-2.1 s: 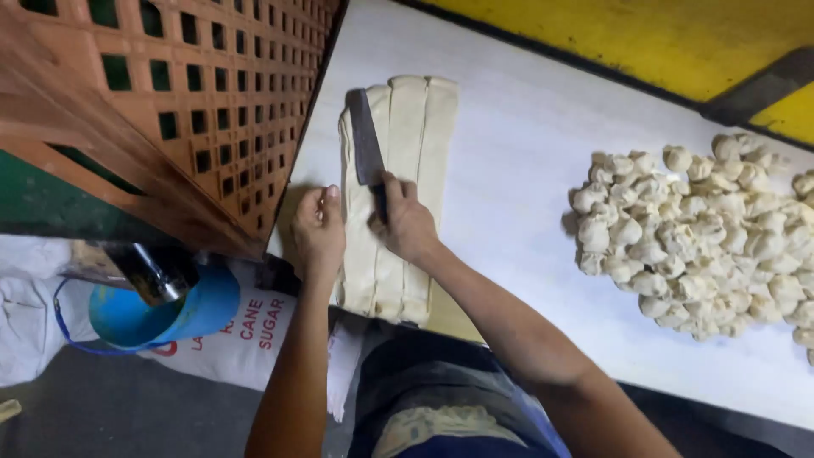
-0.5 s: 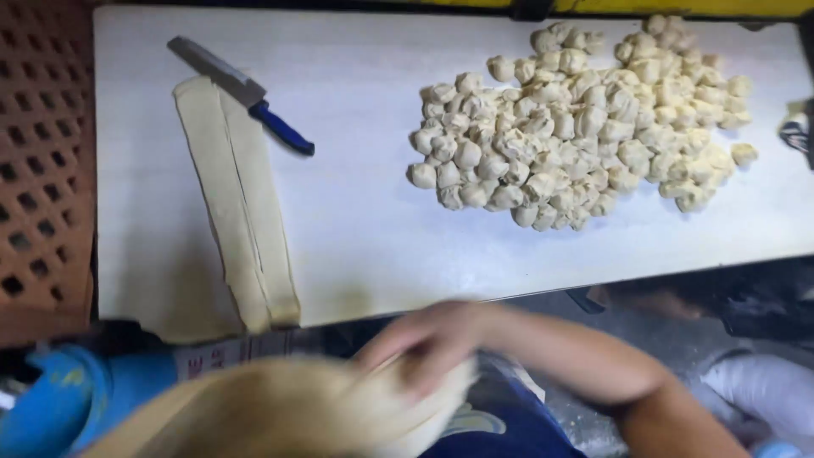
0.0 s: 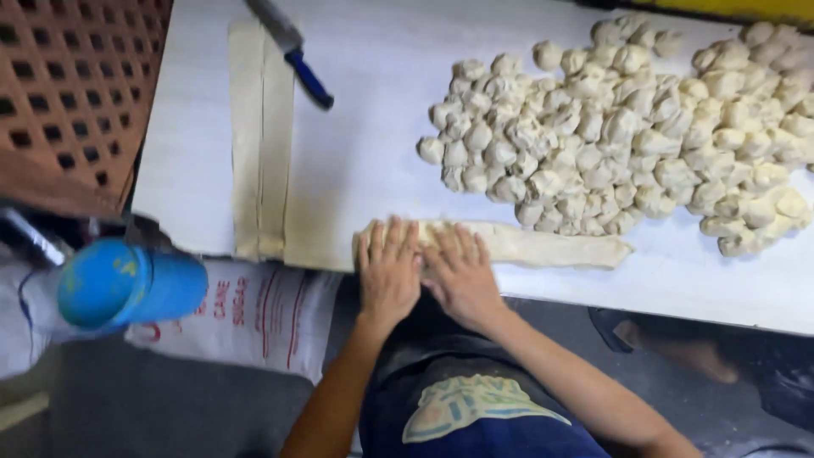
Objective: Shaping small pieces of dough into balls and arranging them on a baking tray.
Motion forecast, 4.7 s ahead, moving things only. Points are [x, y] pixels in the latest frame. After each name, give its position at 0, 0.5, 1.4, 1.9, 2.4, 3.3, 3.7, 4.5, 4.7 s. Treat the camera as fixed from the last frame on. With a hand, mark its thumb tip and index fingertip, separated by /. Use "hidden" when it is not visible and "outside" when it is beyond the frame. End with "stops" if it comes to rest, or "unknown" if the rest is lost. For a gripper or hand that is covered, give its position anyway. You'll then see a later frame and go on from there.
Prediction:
long dough strip: [490, 244] [463, 242] [460, 215] [324, 224] [315, 218] [328, 225] [321, 214] [309, 211] [309, 213]
left hand: [412, 251]/[410, 217] [404, 204]/[397, 170] [522, 243]/[499, 226] [397, 272]/[381, 230] [403, 263]/[405, 231] [462, 266]/[457, 228] [453, 261]/[455, 228] [433, 240]/[433, 223] [444, 243]/[443, 222]
right hand: [431, 273]/[429, 240] [411, 231]/[413, 197] [578, 265]/[596, 255] [402, 278]/[412, 232] [416, 272]/[429, 243] [491, 259]/[509, 231] [464, 224]/[464, 232] [452, 210]/[449, 216] [445, 205]/[449, 221]

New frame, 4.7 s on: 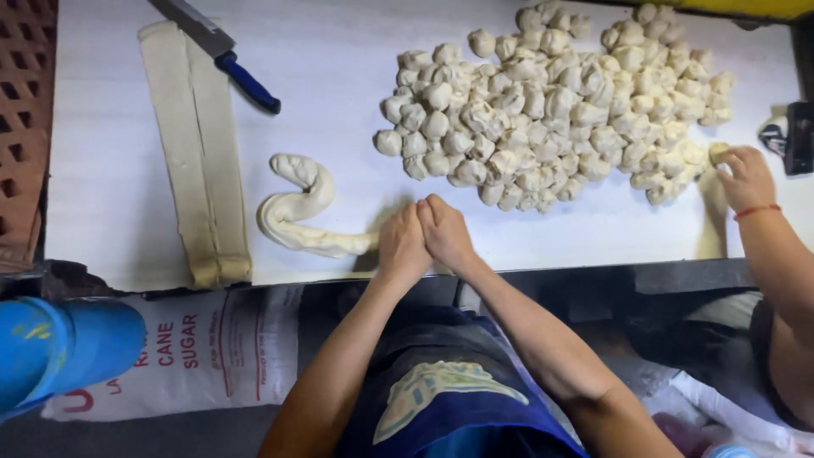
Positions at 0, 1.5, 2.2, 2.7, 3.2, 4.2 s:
long dough strip: [282, 229] [278, 214] [272, 221] [295, 210] [351, 238] [328, 236]
left hand: [427, 239]/[423, 219] [386, 228]/[378, 212] [356, 246]/[345, 218] [348, 227]/[309, 185] [362, 227]/[322, 198] [437, 212]/[434, 214]
right hand: [423, 201]/[427, 217] [379, 199]/[387, 211] [347, 207]/[354, 220] [352, 226]/[357, 185] [437, 250]/[447, 207] [444, 208]/[443, 217]

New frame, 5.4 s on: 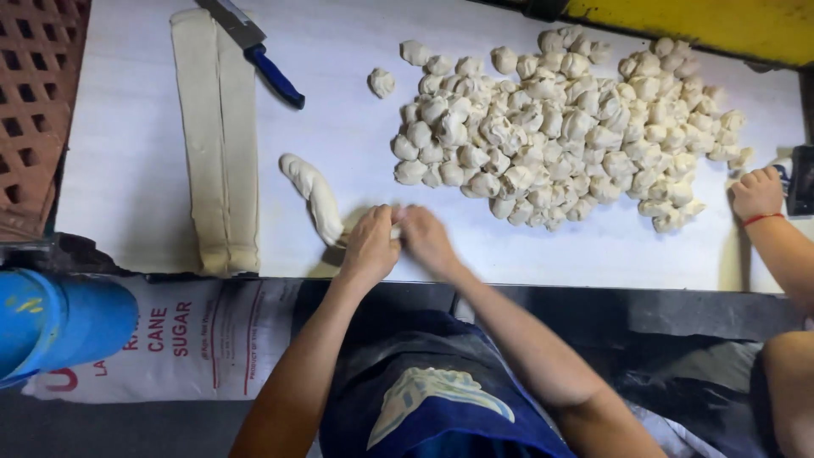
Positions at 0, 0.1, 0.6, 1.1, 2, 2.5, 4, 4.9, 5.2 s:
long dough strip: [328, 219] [332, 219] [329, 216] [329, 203] [392, 241] [386, 236] [361, 228] [372, 218] [348, 187]
left hand: [399, 240]/[390, 222] [403, 245]/[389, 221] [396, 242]/[393, 210] [401, 205]/[398, 211] [440, 250]/[434, 225] [456, 235]/[448, 229] [398, 241]/[394, 211] [397, 215]/[388, 207] [390, 185]/[371, 169]
right hand: [414, 201]/[412, 206] [398, 210]/[397, 222] [426, 189]/[431, 155] [402, 232]/[404, 240] [460, 243]/[461, 224] [458, 208]/[457, 217] [396, 201]/[399, 212] [390, 184]/[394, 194] [389, 235]/[383, 210]

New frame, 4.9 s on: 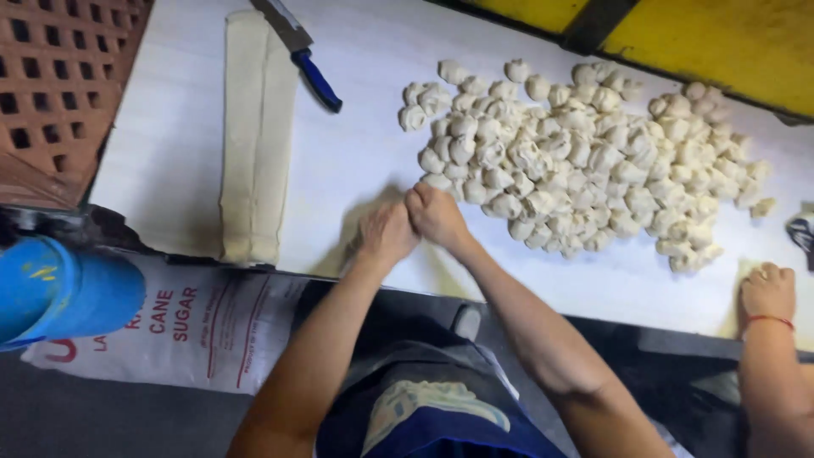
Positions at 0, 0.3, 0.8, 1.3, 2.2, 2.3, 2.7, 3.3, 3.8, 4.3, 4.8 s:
knife with blue handle: [298, 48] [298, 48] [298, 48] [298, 48] [298, 48] [298, 48] [298, 48] [298, 48] [298, 48] [298, 48] [283, 36]
long dough strip: [385, 223] [365, 190] [375, 223] [360, 203] [379, 220] [380, 216] [363, 190] [382, 207] hidden hidden hidden
left hand: [411, 222]/[403, 213] [407, 191]/[389, 174] [384, 235]/[380, 202] [389, 205]/[385, 209] [386, 234]/[385, 202] [397, 223]/[392, 212] [386, 185]/[358, 178] [383, 215]/[384, 192] [396, 212]/[397, 208] [436, 191]/[460, 228] [223, 132]/[236, 140]
right hand: [407, 190]/[410, 201] [403, 240]/[399, 215] [392, 200]/[390, 205] [400, 257]/[399, 268] [386, 194]/[389, 204] [392, 188]/[396, 201] [382, 322]/[407, 319] [399, 168]/[381, 184] [449, 168]/[444, 179] [448, 174]/[448, 186] [285, 90]/[282, 44]

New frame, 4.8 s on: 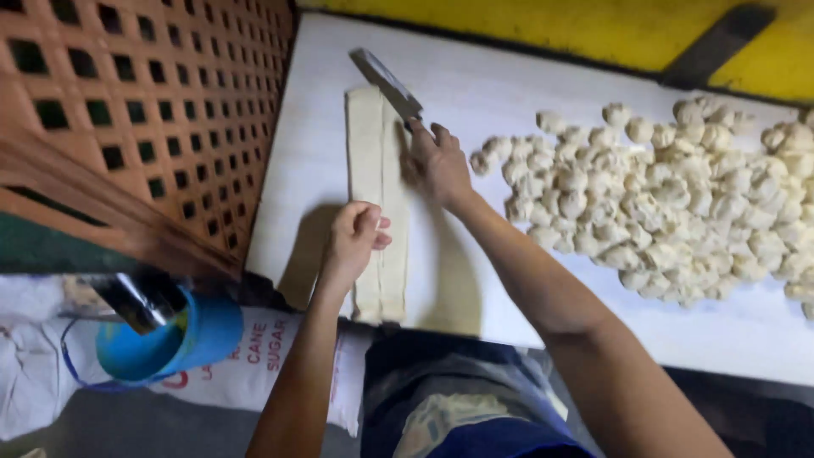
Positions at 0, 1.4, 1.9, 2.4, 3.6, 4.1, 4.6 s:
knife with blue handle: [407, 109] [435, 85] stops
long dough strip: [365, 204] [267, 307] [405, 333] [581, 301] [543, 285] [488, 289] [473, 264]
left hand: [370, 207]/[377, 213] [172, 282]/[187, 288] [378, 310]/[372, 273] [539, 293]/[539, 262] [629, 324]/[623, 293] [525, 336]/[524, 291] [557, 266]/[559, 243]
right hand: [415, 162]/[416, 123] [325, 283]/[320, 270] [662, 412]/[572, 385] [542, 317]/[536, 285] [686, 312]/[701, 320] [620, 322]/[640, 298] [557, 259]/[560, 246]

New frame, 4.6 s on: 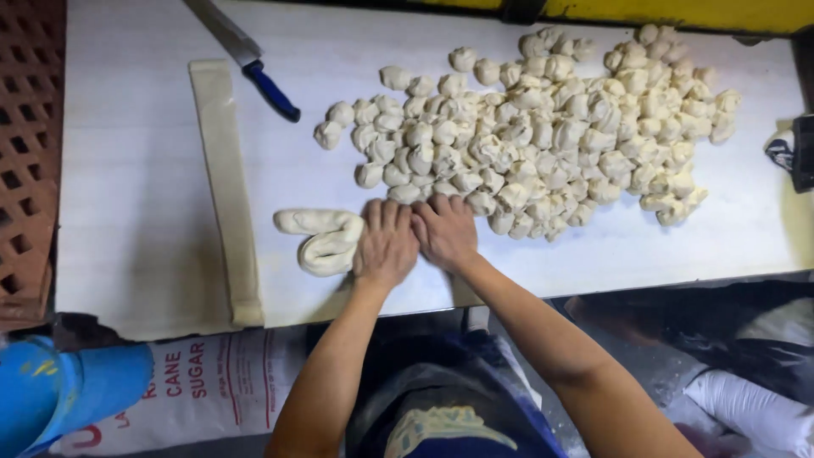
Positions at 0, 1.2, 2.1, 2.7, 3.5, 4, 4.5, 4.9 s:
long dough strip: [341, 248] [328, 265] [325, 256] [321, 250] [321, 264] [366, 268] [369, 248] [357, 245]
left hand: [410, 233]/[407, 209] [440, 284]/[436, 262] [413, 288]/[405, 251] [399, 277]/[390, 258] [392, 282]/[355, 241] [427, 309]/[418, 304] [446, 281]/[441, 244] [449, 239]/[446, 240]
right hand: [410, 226]/[415, 211] [441, 247]/[440, 257] [410, 245]/[412, 252] [419, 226]/[420, 218] [387, 270]/[386, 229] [452, 284]/[452, 240] [451, 240]/[450, 249] [464, 341]/[461, 348]

